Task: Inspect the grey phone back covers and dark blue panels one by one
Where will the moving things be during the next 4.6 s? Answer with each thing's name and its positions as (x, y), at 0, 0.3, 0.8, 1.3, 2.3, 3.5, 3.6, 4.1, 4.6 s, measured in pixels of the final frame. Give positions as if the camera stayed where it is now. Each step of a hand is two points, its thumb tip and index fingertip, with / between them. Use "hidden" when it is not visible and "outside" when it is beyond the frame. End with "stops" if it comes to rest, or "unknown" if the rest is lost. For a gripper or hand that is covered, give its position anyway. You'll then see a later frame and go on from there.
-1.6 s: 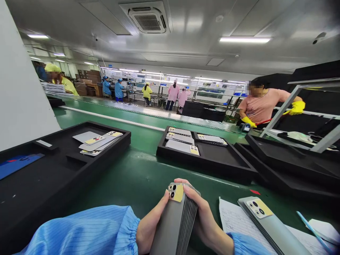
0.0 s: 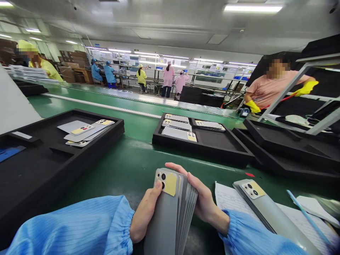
stack of grey phone back covers: (170, 215) (170, 214) (170, 214) (169, 215) (168, 214) (163, 207) (161, 197) (168, 190) (169, 191)
left hand: (162, 180)/(172, 188) (162, 182)/(165, 191) (161, 181)/(166, 192) (161, 183)/(166, 191) (159, 181)/(165, 187) (154, 172)/(161, 178) (153, 171)/(159, 174) (166, 204)/(160, 184) (166, 203)/(161, 183)
right hand: (186, 171)/(169, 165) (189, 164)/(169, 164) (183, 183)/(170, 167) (183, 174)/(170, 168) (186, 166)/(167, 167) (178, 174)/(167, 167) (165, 194)/(163, 171) (165, 208)/(160, 205) (162, 207)/(155, 195)

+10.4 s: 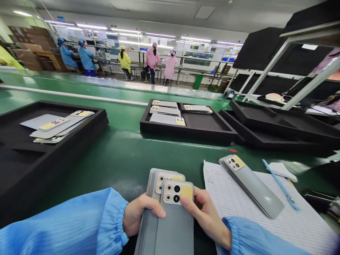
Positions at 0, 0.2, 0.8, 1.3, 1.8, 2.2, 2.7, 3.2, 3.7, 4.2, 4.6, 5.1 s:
stack of grey phone back covers: (154, 216) (152, 217) (151, 219) (154, 228) (152, 228) (154, 230) stops
grey phone back cover: (176, 227) (175, 227) (175, 230) (180, 241) (179, 239) (179, 241) stops
left hand: (163, 216)/(182, 200) (163, 217)/(182, 201) (160, 225)/(185, 204) (167, 237)/(189, 214) (165, 232)/(189, 205) (168, 236)/(187, 210) (169, 235)/(188, 211) (167, 237)/(188, 212) (171, 242)/(189, 205) (171, 244)/(189, 209) stops
right hand: (181, 197)/(176, 203) (180, 199)/(176, 202) (180, 218)/(177, 214) (182, 200)/(197, 213) (187, 198)/(198, 213) (181, 201)/(195, 211) (183, 204)/(193, 210) (184, 205)/(195, 211) (181, 203)/(193, 210) stops

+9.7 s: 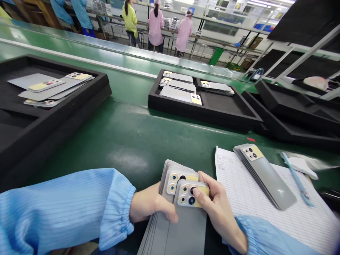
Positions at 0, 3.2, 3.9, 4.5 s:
stack of grey phone back covers: (161, 212) (171, 185) (172, 204) (175, 215)
grey phone back cover: (188, 226) (228, 211) (221, 226) (221, 226)
grey phone back cover: hidden (181, 195) (182, 207) (185, 220)
left hand: (180, 227)/(199, 193) (177, 169)/(188, 180) (185, 194)/(192, 185) (196, 220)/(203, 200)
right hand: (192, 187)/(203, 197) (213, 162)/(201, 159) (188, 188)/(182, 167) (185, 192)/(183, 169)

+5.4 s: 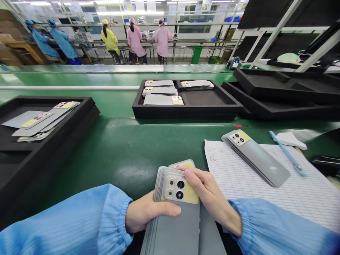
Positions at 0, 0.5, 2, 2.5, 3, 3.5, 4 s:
stack of grey phone back covers: (170, 216) (169, 216) (160, 208) (163, 206) (166, 208) (171, 212) (178, 214)
grey phone back cover: (177, 220) (177, 219) (192, 200) (207, 178) (199, 209) stops
left hand: (182, 212)/(193, 197) (181, 212)/(191, 194) (173, 194)/(182, 182) (165, 194)/(183, 185) (167, 193)/(183, 184) (177, 197)/(184, 180) (183, 200)/(187, 176)
right hand: (184, 170)/(170, 170) (174, 199)/(172, 175) (184, 170)/(182, 157) (205, 149)/(204, 131) (190, 170)/(181, 165) (189, 170)/(173, 167) (176, 186)/(170, 169)

